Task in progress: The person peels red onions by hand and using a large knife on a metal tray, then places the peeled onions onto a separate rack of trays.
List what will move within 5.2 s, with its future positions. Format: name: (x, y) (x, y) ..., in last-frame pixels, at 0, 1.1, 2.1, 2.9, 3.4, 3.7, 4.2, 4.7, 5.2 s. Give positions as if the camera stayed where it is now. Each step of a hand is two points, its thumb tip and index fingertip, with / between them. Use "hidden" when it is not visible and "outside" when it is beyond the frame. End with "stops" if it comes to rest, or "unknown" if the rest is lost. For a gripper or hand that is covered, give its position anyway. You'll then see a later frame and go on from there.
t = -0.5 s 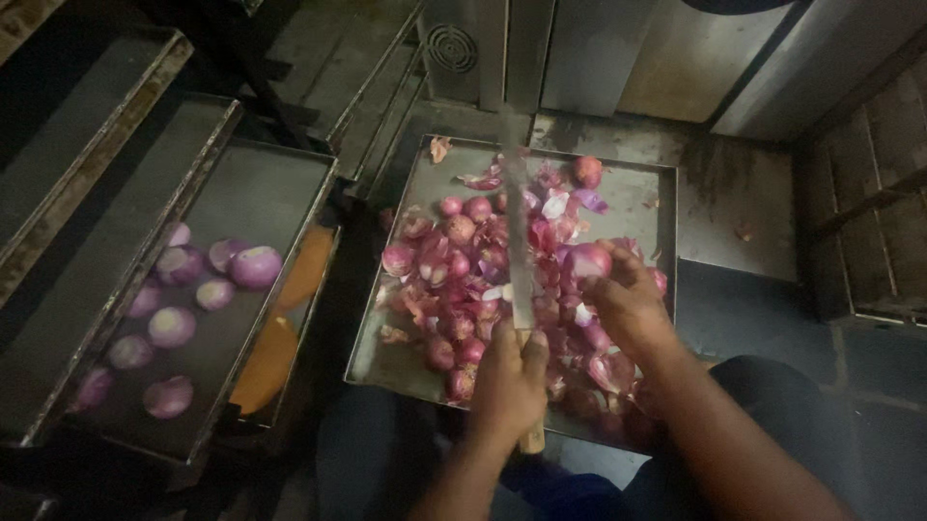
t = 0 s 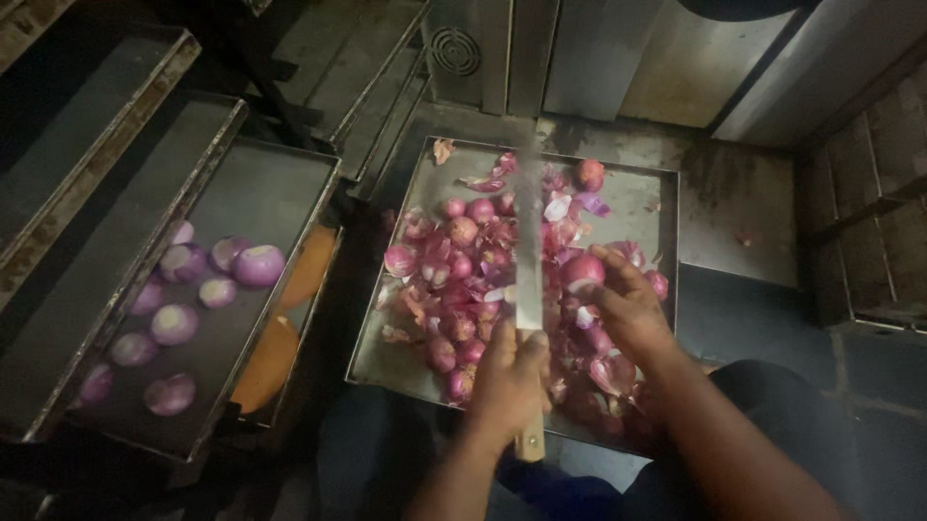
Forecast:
long knife with wooden handle: (529, 285) (571, 310) (499, 254) (492, 235) (499, 230) (498, 246) (529, 244) (509, 259) (507, 266)
red onion: (584, 274) (588, 282) (561, 305) (561, 315) (560, 317) (573, 308) (560, 313) (561, 309) (552, 322)
left hand: (539, 335)/(532, 334) (579, 358)/(561, 358) (540, 316)/(525, 311) (542, 315)/(520, 311) (530, 312)/(509, 307) (526, 312)/(499, 302) (530, 316)/(523, 314) (520, 308)/(517, 298) (514, 314)/(514, 324)
right hand: (587, 291)/(591, 254) (580, 304)/(590, 262) (574, 310)/(561, 283) (569, 317)/(566, 289) (579, 311)/(560, 289) (592, 293)/(568, 281) (576, 322)/(555, 282) (571, 322)/(565, 282) (571, 339)/(556, 300)

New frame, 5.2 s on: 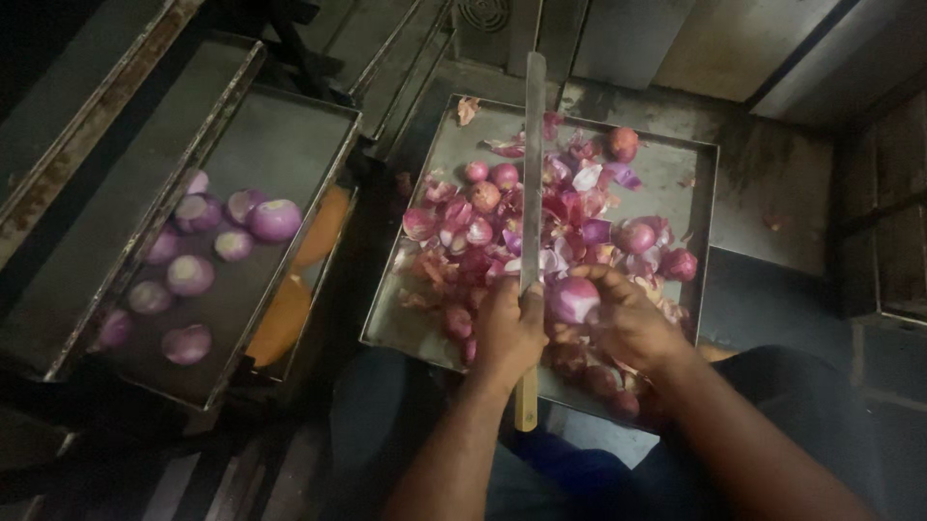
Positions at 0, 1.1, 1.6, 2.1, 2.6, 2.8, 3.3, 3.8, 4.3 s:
long knife with wooden handle: (532, 239) (525, 235) (536, 232) (536, 218) (490, 248) (558, 224) (518, 230) (582, 252) (597, 251)
red onion: (574, 300) (587, 287) (569, 306) (568, 308) (607, 316) (586, 280) (572, 291) (615, 282) (619, 288)
left hand: (536, 288)/(533, 299) (539, 286)/(531, 292) (543, 288)/(529, 291) (542, 281)/(530, 286) (504, 273)/(497, 275) (549, 281)/(540, 273) (527, 278)/(519, 285) (571, 303)/(588, 319) (585, 311)/(588, 322)
right hand: (593, 319)/(579, 278) (602, 302)/(584, 259) (593, 320)/(566, 283) (583, 290)/(560, 285) (630, 299)/(601, 293) (610, 259)/(591, 257) (596, 277)/(575, 265) (632, 241)/(599, 266) (634, 256)/(598, 264)

